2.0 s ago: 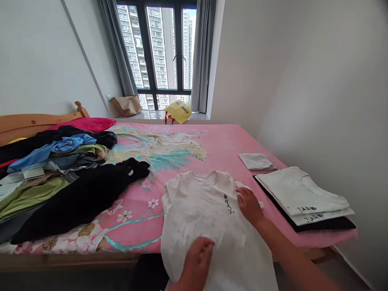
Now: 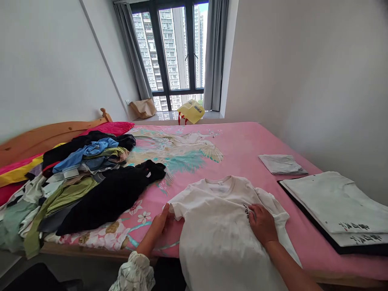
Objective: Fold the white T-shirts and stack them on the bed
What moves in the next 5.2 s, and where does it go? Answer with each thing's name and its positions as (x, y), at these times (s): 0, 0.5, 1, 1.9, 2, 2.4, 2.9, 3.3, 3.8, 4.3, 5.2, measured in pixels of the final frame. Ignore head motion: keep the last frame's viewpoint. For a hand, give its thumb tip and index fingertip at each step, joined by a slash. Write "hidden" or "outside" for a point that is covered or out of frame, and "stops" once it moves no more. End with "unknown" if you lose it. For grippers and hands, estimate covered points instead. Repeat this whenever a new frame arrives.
white T-shirt with black calligraphy: (226, 247) (225, 246) (225, 245) (223, 239) (221, 234) (218, 224) (220, 217) (217, 215) (214, 202) (213, 200) (220, 199)
right hand: (251, 212)/(249, 207) (251, 212)/(249, 207) (251, 211)/(250, 207) (250, 210)/(249, 206) (251, 209)/(250, 206) (239, 178)/(236, 173) (236, 169)/(237, 171) (234, 172)/(235, 175) (230, 163)/(231, 165) (224, 164)/(224, 162) (265, 176)/(267, 180)

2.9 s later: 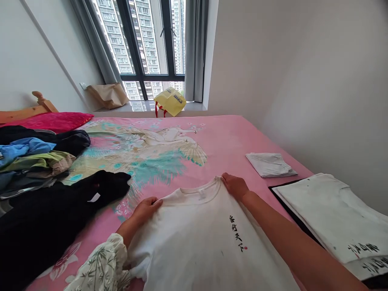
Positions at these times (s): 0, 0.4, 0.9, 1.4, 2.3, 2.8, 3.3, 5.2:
white T-shirt with black calligraphy: (203, 259) (199, 251) (196, 226) (194, 225) (203, 225) (218, 210) (215, 208) (206, 257)
left hand: (163, 199)/(158, 206) (177, 191)/(173, 197) (174, 177)/(169, 181) (178, 175)/(174, 170) (168, 193)/(166, 181) (231, 180)/(230, 180) (235, 179)/(231, 171) unknown
right hand: (222, 179)/(224, 181) (220, 182)/(222, 184) (215, 168)/(216, 170) (208, 172)/(207, 168) (258, 188)/(260, 191) (270, 191)/(267, 194) (265, 193)/(263, 192) (258, 216)/(257, 220)

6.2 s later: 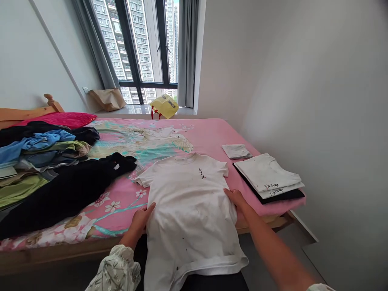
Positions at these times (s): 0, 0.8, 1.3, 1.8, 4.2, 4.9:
left hand: (155, 206)/(155, 211) (151, 243)/(152, 244) (149, 275)/(147, 274) outside outside (155, 206)/(154, 197)
right hand: (225, 191)/(226, 195) (241, 226)/(240, 227) (253, 254)/(248, 253) (262, 268)/(259, 269) (265, 277)/(259, 274) (224, 199)/(226, 191)

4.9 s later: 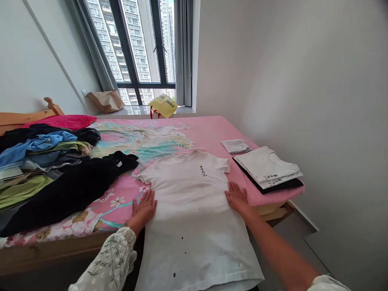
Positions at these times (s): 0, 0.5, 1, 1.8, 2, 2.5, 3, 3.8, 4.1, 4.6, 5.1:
white T-shirt with black calligraphy: (191, 209) (191, 209) (191, 206) (185, 189) (188, 191) (188, 187) (186, 183) (189, 185) (189, 186) stops
left hand: (158, 200)/(157, 191) (149, 206)/(148, 199) (153, 197)/(154, 200) (155, 201)/(154, 191) (146, 194)/(145, 194) (156, 176)/(156, 181) (171, 176)/(173, 173) (170, 217)/(169, 202) (162, 219)/(161, 205) (136, 231)/(142, 213) (147, 224)/(141, 224)
right hand: (225, 191)/(226, 183) (227, 193)/(227, 185) (229, 180)/(229, 186) (212, 193)/(211, 184) (231, 179)/(232, 177) (222, 163)/(222, 166) (200, 168)/(199, 164) (220, 199)/(221, 189) (225, 204)/(227, 192) (241, 212)/(239, 198) (236, 209)/(238, 209)

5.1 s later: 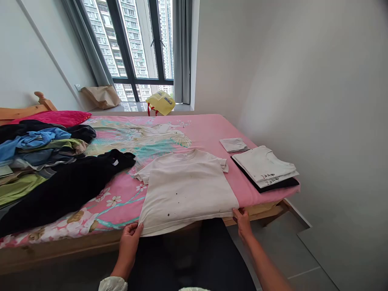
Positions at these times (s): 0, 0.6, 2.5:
white T-shirt with black calligraphy: (187, 187) (182, 193) (188, 180)
left hand: (144, 223)/(138, 223) (201, 247)/(203, 228) (113, 137)/(118, 144)
right hand: (233, 208)/(235, 207) (207, 239)/(200, 241) (212, 122)/(215, 121)

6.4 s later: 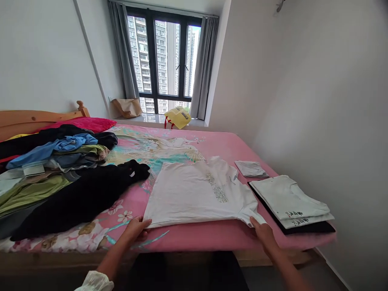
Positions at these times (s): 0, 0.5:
left hand: (155, 218)/(149, 221) (151, 229)/(147, 225)
right hand: (251, 216)/(251, 216) (246, 238)/(250, 249)

